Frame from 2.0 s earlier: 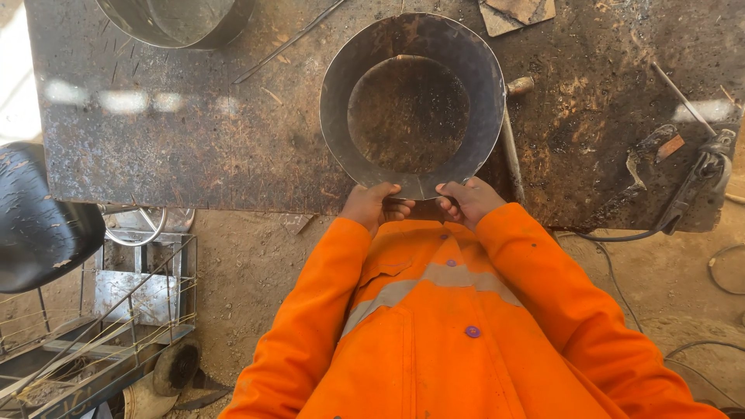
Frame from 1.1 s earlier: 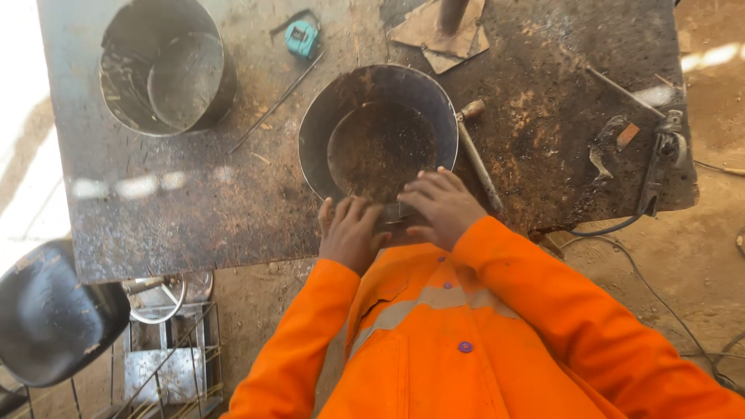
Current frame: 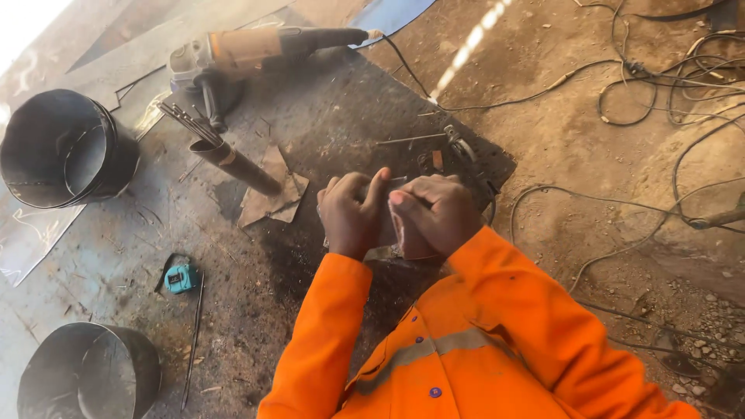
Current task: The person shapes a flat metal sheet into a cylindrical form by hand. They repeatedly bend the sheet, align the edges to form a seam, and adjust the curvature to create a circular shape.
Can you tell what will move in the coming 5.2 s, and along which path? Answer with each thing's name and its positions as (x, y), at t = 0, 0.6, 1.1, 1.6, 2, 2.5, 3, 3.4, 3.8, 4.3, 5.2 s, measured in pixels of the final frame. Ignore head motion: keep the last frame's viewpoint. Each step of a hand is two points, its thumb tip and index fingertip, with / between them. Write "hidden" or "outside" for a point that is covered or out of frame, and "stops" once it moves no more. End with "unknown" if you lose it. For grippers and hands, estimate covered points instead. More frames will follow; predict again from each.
curved sheet metal band: (393, 221) (389, 237) (399, 221) (394, 219) (396, 214) (397, 216) (399, 216) (400, 216) (406, 221) (399, 220) (383, 204)
left hand: (391, 176)/(374, 191) (363, 196)/(356, 215) (371, 169)/(363, 192) (363, 166)/(360, 192) (366, 159)/(364, 188) (364, 163)/(363, 188) (361, 173)/(360, 198) (345, 182)/(348, 213) (355, 186)/(356, 208) (352, 180)/(354, 203) (341, 231)/(344, 248)
right hand: (396, 193)/(396, 198) (409, 187)/(413, 201) (406, 153)/(409, 175) (391, 149)/(397, 171) (396, 147)/(401, 169) (399, 145)/(402, 163) (516, 141)/(498, 140) (528, 177)/(518, 176) (447, 240)/(452, 171) (416, 251)/(418, 164) (408, 220)/(423, 147)

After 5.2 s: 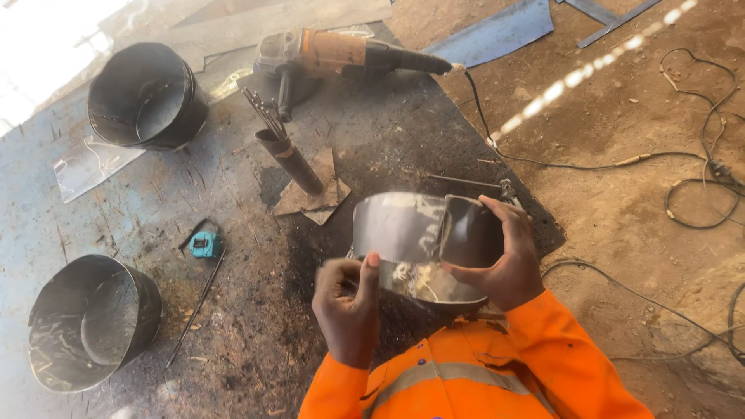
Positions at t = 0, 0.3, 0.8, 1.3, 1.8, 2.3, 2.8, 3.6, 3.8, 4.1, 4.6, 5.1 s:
curved sheet metal band: (425, 244) (424, 252) (440, 242) (459, 236) (482, 220) (492, 222) (500, 230) (506, 226) (498, 233) stops
left hand: (375, 259)/(373, 276) (408, 262)/(420, 274) (446, 236)/(453, 236) (476, 228)/(468, 244) (476, 227)/(457, 251) (489, 225)/(475, 245) (534, 250)/(509, 253) (521, 251)/(502, 269) (520, 247)/(498, 253) (517, 245)/(502, 262) (513, 254)/(506, 265) (514, 259)/(511, 269)
right hand: (443, 267)/(483, 199) (431, 278)/(477, 209) (463, 277)/(482, 258) (488, 264)/(488, 252) (491, 258)/(486, 271) (523, 249)/(518, 253) (541, 255)/(532, 265) (551, 259)/(538, 262) (549, 267)/(533, 259) (543, 268)/(529, 268) (542, 276)/(529, 262) (545, 279)/(529, 271)

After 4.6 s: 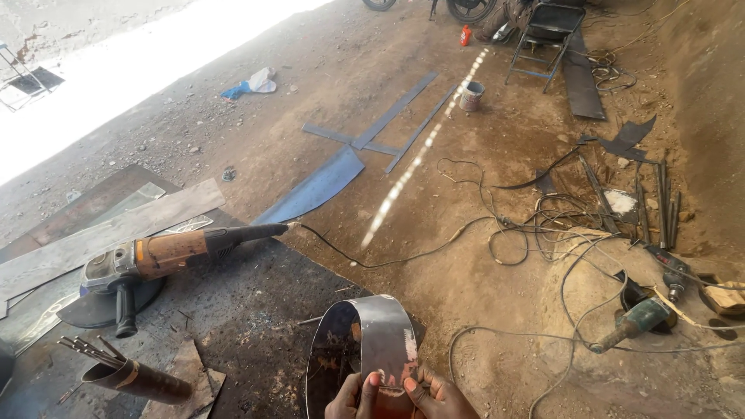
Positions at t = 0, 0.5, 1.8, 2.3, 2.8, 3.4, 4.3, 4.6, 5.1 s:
left hand: (377, 373)/(380, 384) (380, 377)/(385, 386) (382, 382)/(386, 392) (383, 387)/(389, 392) (380, 385)/(386, 396) (382, 388)/(381, 405) (390, 389)/(382, 412) stops
right hand: (406, 380)/(395, 372) (409, 381)/(397, 380) (412, 381)/(403, 387) (411, 387)/(407, 395) (409, 381)/(403, 381) (387, 351)/(385, 355) (389, 353)/(394, 367) (390, 353)/(402, 357) (390, 354)/(392, 358)

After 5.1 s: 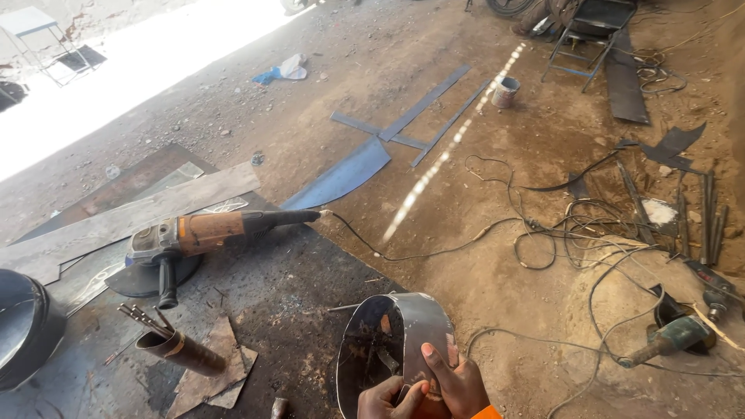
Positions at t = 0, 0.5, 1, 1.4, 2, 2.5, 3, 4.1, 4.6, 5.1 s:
left hand: (426, 382)/(410, 405) (429, 383)/(400, 409) (427, 381)/(410, 403) (427, 379)/(416, 389) (425, 382)/(419, 381) (424, 379)/(419, 392) (421, 379)/(395, 409) (411, 374)/(407, 398) (411, 375)/(409, 398) (408, 373)/(402, 397)
right hand: (426, 346)/(426, 351) (424, 346)/(431, 344) (423, 344)/(432, 353) (424, 345)/(436, 365) (423, 345)/(435, 375) (422, 347)/(434, 373) (423, 347)/(423, 358) (451, 388)/(448, 403) (447, 385)/(446, 406) (445, 383)/(442, 401)

